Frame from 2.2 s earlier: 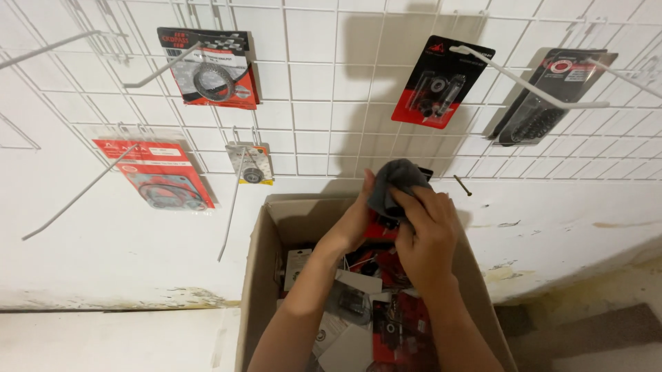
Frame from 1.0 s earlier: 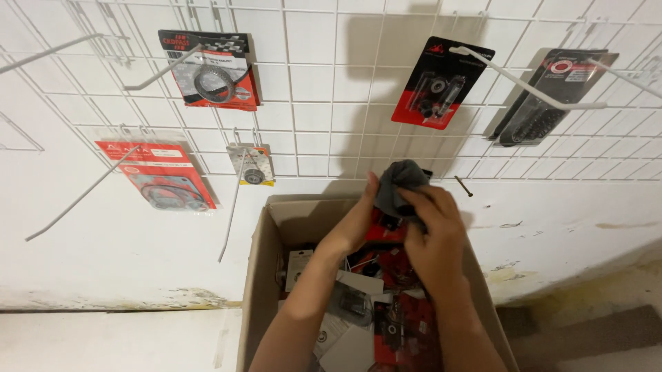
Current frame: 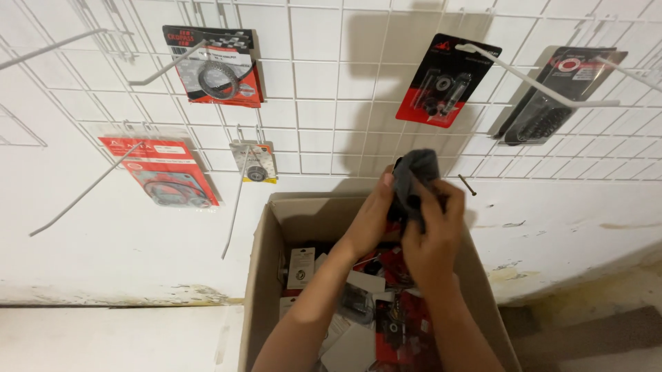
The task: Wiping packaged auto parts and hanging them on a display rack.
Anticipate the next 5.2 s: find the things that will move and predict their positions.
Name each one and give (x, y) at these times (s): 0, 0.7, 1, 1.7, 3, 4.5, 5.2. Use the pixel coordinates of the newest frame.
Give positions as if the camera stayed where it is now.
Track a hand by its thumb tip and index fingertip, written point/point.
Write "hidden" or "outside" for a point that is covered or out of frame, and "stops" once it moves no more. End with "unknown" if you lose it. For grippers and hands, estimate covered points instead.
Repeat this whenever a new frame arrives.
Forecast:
black and red blister pack: (397, 196) (365, 173) (382, 179) (356, 170) (395, 186) (378, 178) (361, 176)
gray and yellow cloth: (416, 182) (404, 205) (414, 200) (369, 220) (403, 192) (374, 199) (364, 203)
left hand: (393, 165)/(398, 152) (333, 134)/(368, 140) (360, 154)/(379, 155) (326, 166)/(349, 139) (382, 161)/(379, 147) (342, 161)/(373, 184) (317, 162)/(372, 158)
right hand: (411, 217)/(412, 184) (416, 216)/(401, 198) (423, 212)/(419, 187) (385, 248)/(370, 218) (419, 228)/(408, 194) (373, 218)/(379, 197) (372, 234)/(367, 207)

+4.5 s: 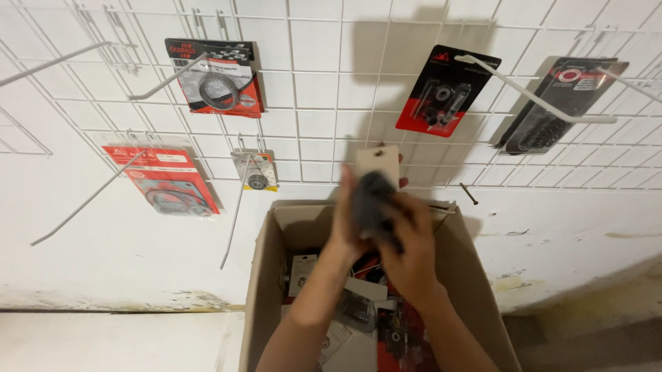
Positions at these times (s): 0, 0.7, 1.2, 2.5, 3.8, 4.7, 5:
black and red blister pack: (378, 186) (361, 183) (359, 178) (386, 201) (380, 205) (381, 198) (388, 213)
gray and yellow cloth: (373, 207) (363, 211) (354, 207) (406, 171) (402, 190) (379, 202) (423, 187)
left hand: (342, 169)/(372, 192) (318, 170)/(372, 165) (311, 171)/(370, 161) (373, 165)/(368, 173) (360, 170)/(395, 184) (360, 172)/(394, 175) (377, 181)/(384, 183)
right hand: (373, 225)/(378, 204) (372, 242)/(367, 214) (368, 233)/(360, 211) (402, 198)/(404, 171) (395, 220)/(404, 194) (382, 218)/(381, 199) (412, 195)/(422, 183)

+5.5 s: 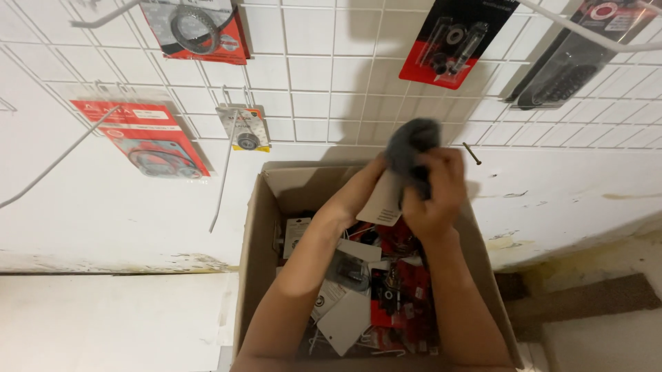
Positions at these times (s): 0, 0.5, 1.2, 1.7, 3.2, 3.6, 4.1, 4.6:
black and red blister pack: (389, 188) (383, 168) (377, 169) (409, 162) (393, 168) (369, 154) (334, 133) (341, 136)
gray and yellow cloth: (413, 153) (371, 176) (401, 163) (452, 155) (399, 146) (384, 175) (379, 175) (390, 175)
left hand: (386, 154)/(403, 162) (368, 123)/(403, 145) (366, 124)/(380, 113) (400, 149)/(370, 97) (371, 130)/(405, 144) (338, 112)/(380, 106) (303, 104)/(330, 79) (311, 108)/(336, 88)
right hand: (413, 179)/(411, 163) (380, 198)/(374, 181) (401, 179)/(415, 152) (436, 157)/(446, 147) (416, 174)/(392, 148) (377, 192)/(363, 198) (389, 184)/(362, 190) (405, 185)/(375, 181)

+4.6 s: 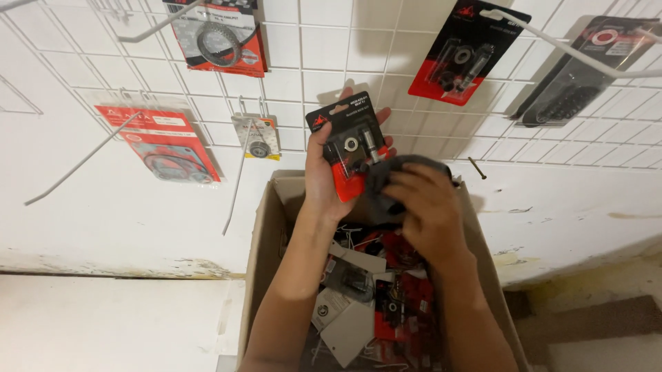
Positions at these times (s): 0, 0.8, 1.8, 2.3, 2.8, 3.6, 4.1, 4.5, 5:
black and red blister pack: (351, 146) (364, 156) (389, 175) (402, 177) (401, 184) (389, 177) (355, 150) (357, 149) (379, 169)
gray and yellow cloth: (398, 184) (403, 182) (414, 169) (444, 151) (417, 163) (409, 169) (378, 191) (406, 177) (411, 172)
left hand: (322, 118)/(346, 100) (354, 107)/(375, 112) (383, 123)/(406, 137) (382, 119)/(426, 133) (386, 136)/(417, 148) (370, 126)/(403, 144) (300, 112)/(366, 116) (306, 103)/(367, 106) (356, 110)/(384, 133)
right hand: (413, 194)/(383, 189) (427, 200)/(394, 184) (426, 188)/(401, 176) (460, 177)/(439, 149) (426, 192)/(403, 164) (409, 185)/(379, 175) (395, 212)/(361, 195) (416, 203)/(380, 184) (415, 190)/(378, 178)

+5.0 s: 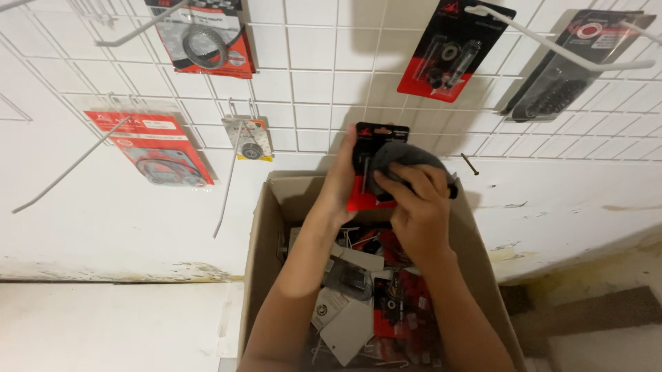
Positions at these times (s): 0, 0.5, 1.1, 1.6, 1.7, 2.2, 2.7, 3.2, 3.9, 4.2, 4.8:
black and red blister pack: (374, 166) (358, 156) (407, 156) (379, 144) (395, 150) (400, 157) (392, 156) (411, 172) (421, 172) (410, 184) (416, 173)
gray and yellow cloth: (405, 168) (386, 185) (453, 164) (471, 165) (424, 170) (371, 190) (385, 180) (445, 158) (386, 184) (436, 169) (395, 177)
left hand: (349, 107)/(379, 130) (331, 103)/(360, 116) (396, 158)/(362, 109) (381, 140)/(386, 133) (382, 135)/(369, 145) (367, 145)/(409, 144) (360, 136)/(393, 134) (384, 154)/(391, 143) (391, 154)/(408, 150) (403, 153)/(406, 141) (397, 161)/(407, 154)
right hand: (411, 186)/(373, 175) (403, 199)/(381, 175) (434, 170)/(461, 142) (474, 158)/(497, 142) (418, 172)/(450, 149) (374, 211)/(372, 182) (388, 201)/(398, 177) (439, 168)/(453, 151) (393, 195)/(401, 178) (431, 186)/(443, 167) (393, 197)/(399, 176)

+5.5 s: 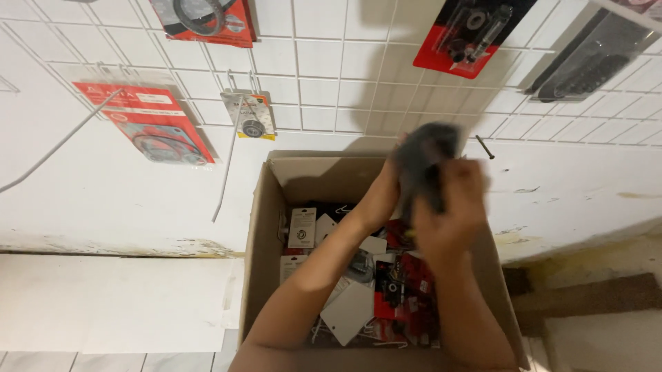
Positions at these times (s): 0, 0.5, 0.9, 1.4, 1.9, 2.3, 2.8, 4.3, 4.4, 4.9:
black and red blister pack: (417, 170) (412, 158) (413, 186) (404, 184) (404, 185) (414, 185) (406, 183) (396, 162) (398, 189) (402, 189)
gray and yellow cloth: (424, 166) (391, 178) (442, 157) (425, 163) (426, 165) (451, 152) (436, 158) (381, 206) (429, 159) (438, 154)
left hand: (413, 146)/(417, 128) (380, 126)/(402, 134) (402, 164)/(417, 164) (402, 139)/(426, 137) (400, 141)/(424, 143) (406, 140)/(430, 146) (401, 142)/(416, 132) (378, 109)/(382, 130) (409, 132)/(407, 145) (403, 134)/(404, 153)
right hand: (418, 181)/(436, 161) (394, 204)/(398, 179) (435, 173)/(442, 164) (427, 181)/(429, 175) (419, 192)/(425, 172) (447, 165)/(445, 148) (437, 175)/(437, 164) (400, 228)/(375, 211) (435, 191)/(426, 158) (438, 177)/(425, 153)

